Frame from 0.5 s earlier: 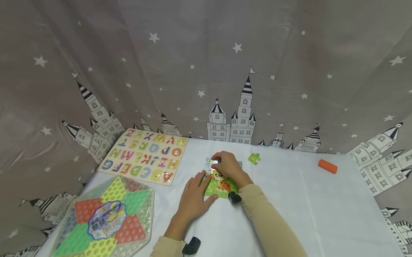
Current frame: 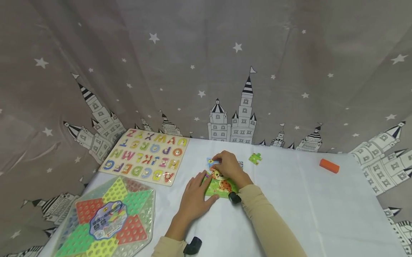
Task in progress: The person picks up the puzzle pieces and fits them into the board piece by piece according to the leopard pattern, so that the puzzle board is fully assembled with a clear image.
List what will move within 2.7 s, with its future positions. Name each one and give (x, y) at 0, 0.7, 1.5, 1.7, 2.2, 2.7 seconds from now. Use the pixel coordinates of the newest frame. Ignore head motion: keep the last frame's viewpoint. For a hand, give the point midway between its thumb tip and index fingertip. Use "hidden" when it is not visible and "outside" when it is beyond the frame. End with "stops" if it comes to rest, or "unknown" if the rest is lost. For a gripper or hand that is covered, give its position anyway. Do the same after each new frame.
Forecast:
green puzzle piece: (256, 158) (256, 158) (256, 158) (252, 162) (212, 180) (210, 184)

